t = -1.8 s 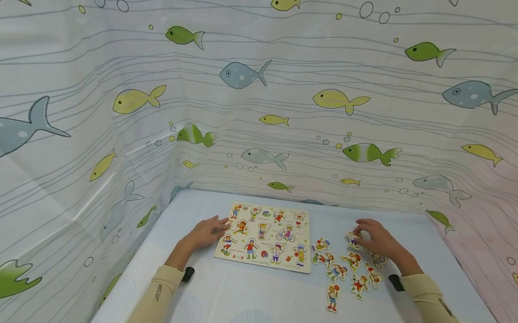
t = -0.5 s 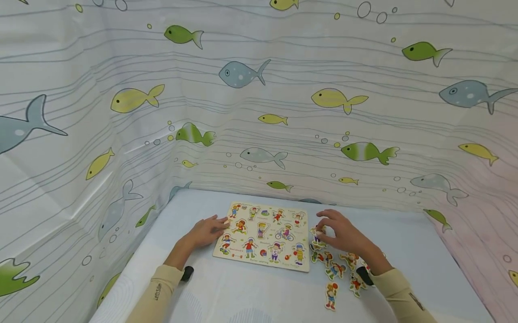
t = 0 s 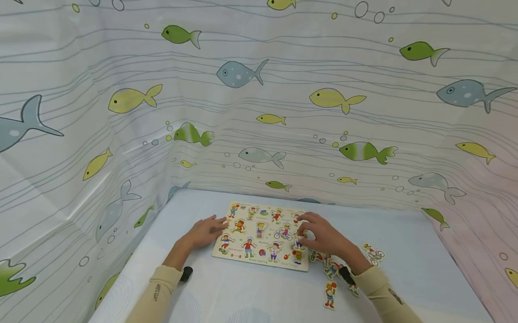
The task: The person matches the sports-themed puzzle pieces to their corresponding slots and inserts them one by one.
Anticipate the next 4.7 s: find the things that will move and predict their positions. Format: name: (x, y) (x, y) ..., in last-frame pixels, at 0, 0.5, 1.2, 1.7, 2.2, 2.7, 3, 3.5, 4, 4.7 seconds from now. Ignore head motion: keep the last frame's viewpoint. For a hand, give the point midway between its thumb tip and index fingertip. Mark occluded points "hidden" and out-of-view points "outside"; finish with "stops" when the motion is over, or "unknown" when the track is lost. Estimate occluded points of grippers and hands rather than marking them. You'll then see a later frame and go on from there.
puzzle piece of child in purple shorts: (299, 240) (287, 245) (276, 250) stops
right hand: (295, 241) (282, 245) (274, 248) (270, 252) (269, 253) (270, 251) (273, 248) (281, 244) (293, 243) (306, 245)

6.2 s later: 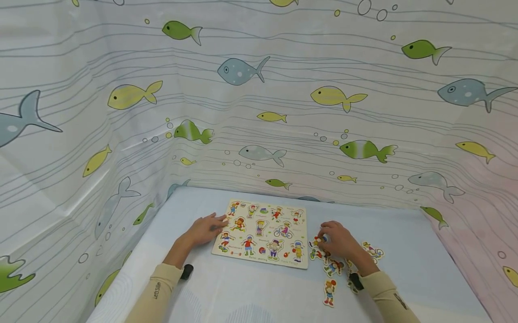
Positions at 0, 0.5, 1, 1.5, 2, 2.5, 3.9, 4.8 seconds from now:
puzzle piece of child in yellow shirt with ball: (319, 240) (319, 241) (319, 240) (318, 239) (316, 239) (314, 238) (298, 250) (298, 250)
right hand: (315, 244) (316, 244) (316, 244) (316, 243) (316, 242) (313, 240) (296, 251) (294, 252)

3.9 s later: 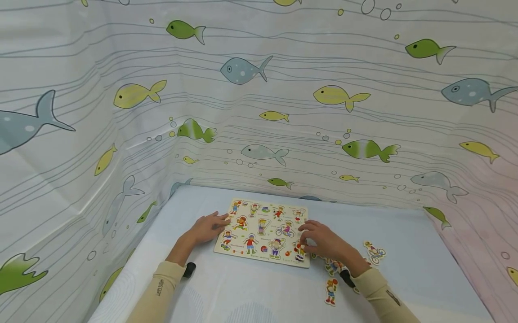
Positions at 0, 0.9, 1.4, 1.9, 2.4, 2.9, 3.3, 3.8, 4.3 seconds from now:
right hand: (298, 250) (296, 250) (295, 251) (296, 250) (303, 246) (314, 244) (323, 246) (334, 250) (343, 256)

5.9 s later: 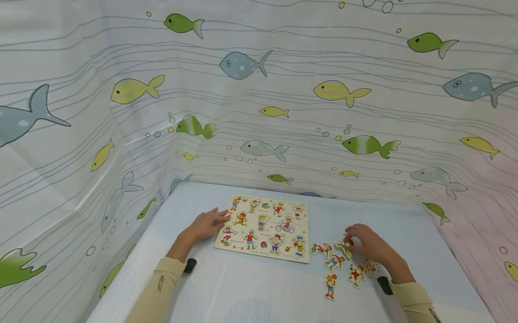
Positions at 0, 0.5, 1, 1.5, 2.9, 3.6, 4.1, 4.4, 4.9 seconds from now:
puzzle piece of running child: (345, 249) (334, 242) (313, 236) (294, 231) hidden (239, 221) stops
right hand: (343, 247) (332, 242) (312, 236) (291, 233) unknown

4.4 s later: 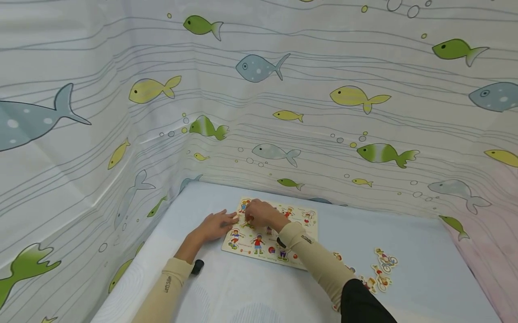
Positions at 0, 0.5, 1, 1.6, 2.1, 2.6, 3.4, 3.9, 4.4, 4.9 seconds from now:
right hand: (244, 223) (244, 223) (245, 222) (253, 226) (267, 227) (280, 230) (304, 239) (313, 244) (318, 252) (324, 259)

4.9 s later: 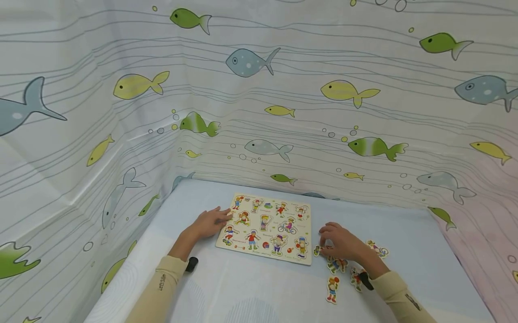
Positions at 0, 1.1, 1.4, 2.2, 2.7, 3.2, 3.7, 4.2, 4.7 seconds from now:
puzzle piece of child on skateboard: (323, 251) (324, 249) (323, 249) (310, 246) (292, 240) (275, 232) (265, 225) (248, 230) (231, 232)
right hand: (318, 252) (323, 252) (322, 251) (308, 244) (288, 237) (271, 230) (259, 225) (241, 227) (228, 232)

